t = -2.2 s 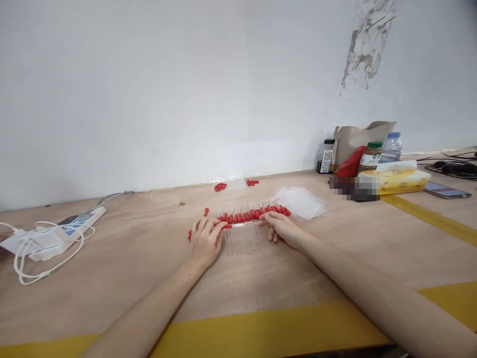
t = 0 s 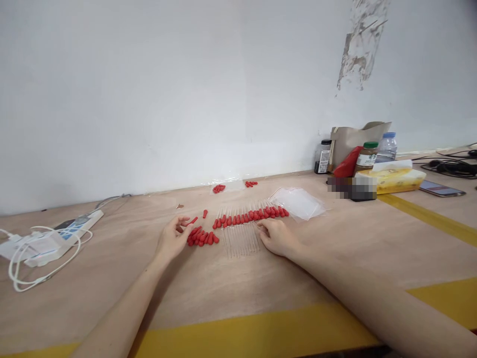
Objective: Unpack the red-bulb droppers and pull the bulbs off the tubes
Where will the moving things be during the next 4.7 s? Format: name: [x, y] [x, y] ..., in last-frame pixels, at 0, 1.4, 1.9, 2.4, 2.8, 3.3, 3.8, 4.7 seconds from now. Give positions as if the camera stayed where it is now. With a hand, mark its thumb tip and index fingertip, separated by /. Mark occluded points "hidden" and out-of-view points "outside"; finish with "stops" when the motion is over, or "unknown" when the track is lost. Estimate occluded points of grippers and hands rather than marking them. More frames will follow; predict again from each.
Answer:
red rubber dropper bulb: [215, 226] [215, 226] [225, 227] [238, 242] [240, 249] [195, 213] [200, 228] hidden
clear dropper tube: hidden hidden [242, 222] [247, 240] [248, 247] [260, 227] [260, 228] hidden
left hand: [192, 224]/[189, 219] [212, 218]/[208, 224] [221, 229]/[225, 225] [236, 243]/[236, 240] [234, 247]/[232, 251] [188, 216]/[192, 212] [207, 227]/[206, 228] [221, 223]/[217, 224]
right hand: [261, 231]/[258, 231] [259, 230]/[254, 222] [261, 218]/[258, 208] [250, 240]/[247, 240] [253, 247]/[253, 250] [268, 224]/[263, 225] [266, 229]/[259, 227] [253, 240]/[254, 232]

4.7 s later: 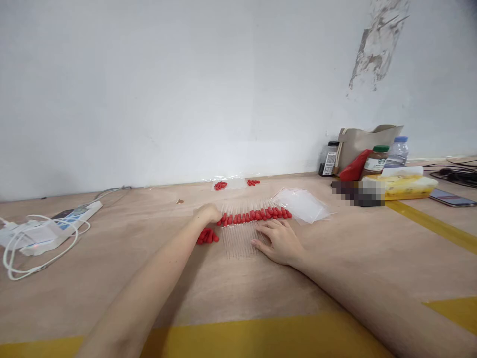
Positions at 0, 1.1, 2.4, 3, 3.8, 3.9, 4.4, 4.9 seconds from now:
red rubber dropper bulb: [219, 223] [236, 249] [193, 213] [195, 218] hidden hidden hidden hidden
clear dropper tube: hidden [247, 249] [266, 225] hidden hidden hidden hidden hidden
red rubber dropper bulb: hidden hidden [224, 220] [224, 220] [223, 209] [223, 208] [238, 247] [236, 252]
clear dropper tube: hidden hidden hidden hidden [226, 194] [235, 201] [248, 247] [249, 251]
left hand: [221, 220]/[217, 222] [236, 251]/[237, 247] [191, 215]/[193, 212] [206, 216]/[203, 223] [224, 203]/[224, 204] [226, 211]/[225, 212] [237, 250]/[239, 245] [224, 248]/[227, 249]
right hand: [254, 240]/[255, 232] [253, 253]/[246, 247] [273, 228]/[266, 228] [260, 233]/[260, 231] [267, 225]/[262, 217] [272, 219]/[268, 209] [252, 250]/[247, 244] [263, 245]/[262, 248]

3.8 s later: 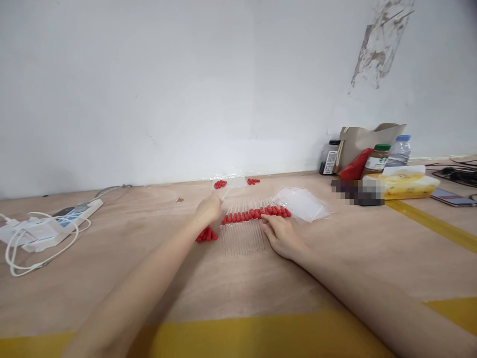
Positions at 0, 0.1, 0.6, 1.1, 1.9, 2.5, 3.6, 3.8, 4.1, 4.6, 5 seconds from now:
red rubber dropper bulb: [222, 207] [222, 206] [237, 245] [235, 250] [194, 212] hidden hidden hidden hidden hidden hidden
clear dropper tube: [226, 193] [235, 199] [247, 246] [248, 250] [262, 228] hidden hidden hidden hidden hidden hidden
red rubber dropper bulb: hidden hidden [224, 221] [224, 221] [224, 221] [224, 221] [225, 230] [234, 236] [239, 243] [240, 253] [239, 254]
clear dropper tube: hidden hidden hidden hidden hidden hidden [245, 228] [248, 235] [249, 244] [251, 252] [252, 252]
left hand: [224, 201]/[223, 203] [225, 209]/[224, 210] [235, 248]/[237, 243] [223, 246]/[225, 247] [204, 215]/[200, 215] [206, 207]/[201, 214] [222, 232]/[222, 229] [228, 240]/[233, 234] [236, 248]/[238, 242] [235, 253]/[234, 256] [229, 252]/[230, 255]
right hand: [266, 224]/[261, 216] [271, 218]/[267, 208] [251, 249]/[246, 243] [262, 243]/[261, 247] [264, 229]/[261, 227] [263, 226]/[260, 224] [268, 224]/[267, 207] [256, 244]/[252, 231] [252, 246]/[251, 244] [256, 252]/[258, 254] [263, 248]/[268, 253]

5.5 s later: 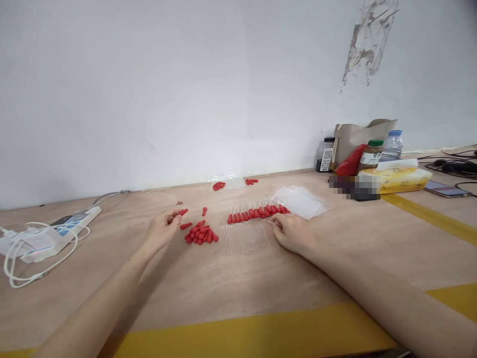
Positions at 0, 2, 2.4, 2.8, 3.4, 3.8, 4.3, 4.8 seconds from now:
red rubber dropper bulb: [230, 220] [229, 219] [230, 226] [236, 241] [203, 228] [183, 216] [180, 221] hidden
clear dropper tube: hidden hidden [249, 220] [247, 241] [267, 231] [267, 223] hidden hidden
left hand: [183, 215]/[185, 210] [231, 215]/[226, 218] [225, 229]/[224, 231] [234, 244]/[236, 238] [206, 233]/[209, 233] [180, 218]/[180, 213] [189, 218]/[188, 222] [249, 215]/[241, 217]
right hand: [276, 225]/[271, 224] [264, 227]/[261, 227] [263, 228]/[263, 208] [251, 243]/[248, 240] [269, 230]/[268, 235] [274, 223]/[270, 225] [266, 232]/[266, 230] [270, 223]/[269, 222]

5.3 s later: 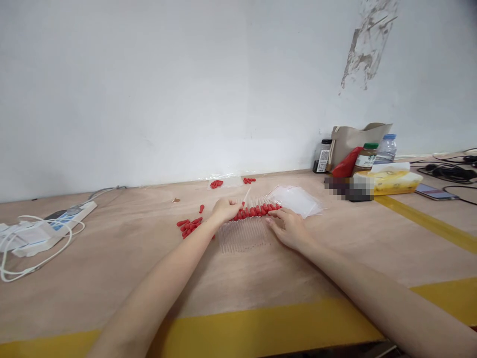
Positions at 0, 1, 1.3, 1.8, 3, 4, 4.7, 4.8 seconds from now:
red rubber dropper bulb: [242, 205] [234, 242] [231, 250] [177, 213] hidden hidden hidden hidden
clear dropper tube: [247, 194] [243, 242] [243, 248] [269, 219] hidden hidden hidden hidden
red rubber dropper bulb: hidden hidden hidden [232, 218] [237, 213] [230, 234] [238, 242] [238, 244]
clear dropper tube: hidden hidden hidden hidden hidden [249, 229] [247, 242] [247, 243]
left hand: [243, 205]/[239, 213] [232, 245]/[235, 240] [220, 245]/[225, 248] [177, 215]/[177, 209] [249, 217]/[241, 215] [226, 237]/[223, 237] [236, 244]/[241, 239] [235, 245]/[240, 244]
right hand: [270, 218]/[267, 214] [247, 243]/[244, 241] [258, 241]/[253, 244] [275, 219]/[273, 220] [279, 209]/[281, 222] [266, 221]/[262, 210] [251, 242]/[247, 241] [253, 242]/[248, 243]

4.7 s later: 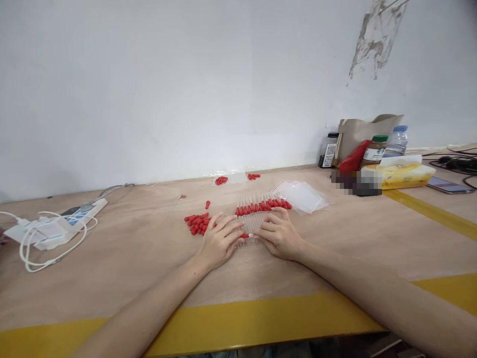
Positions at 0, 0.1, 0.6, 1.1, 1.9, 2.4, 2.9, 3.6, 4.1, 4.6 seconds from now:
red rubber dropper bulb: [244, 236] [245, 238] [245, 244] [182, 207] hidden hidden hidden hidden hidden hidden
clear dropper tube: [253, 236] [254, 237] [255, 241] [275, 211] hidden hidden hidden hidden hidden hidden
red rubber dropper bulb: hidden hidden hidden [237, 213] [237, 213] [236, 212] [230, 206] [244, 236] [232, 238] [187, 207]
clear dropper tube: hidden hidden hidden hidden hidden hidden [240, 201] [254, 236] [258, 232] [277, 211]
left hand: [242, 238]/[247, 233] [241, 238]/[246, 238] [237, 245]/[242, 248] [183, 210]/[185, 205] [198, 208]/[196, 209] [239, 207]/[232, 212] [228, 206]/[228, 209] [244, 239]/[244, 234] [226, 238]/[227, 241] [186, 210]/[183, 203]
right hand: [257, 235]/[253, 235] [259, 236]/[254, 237] [264, 238]/[260, 240] [283, 213]/[277, 213] [274, 219]/[270, 216] [280, 212]/[273, 209] [275, 211]/[273, 200] [255, 237]/[252, 235] [269, 229]/[264, 233] [284, 214]/[280, 215]

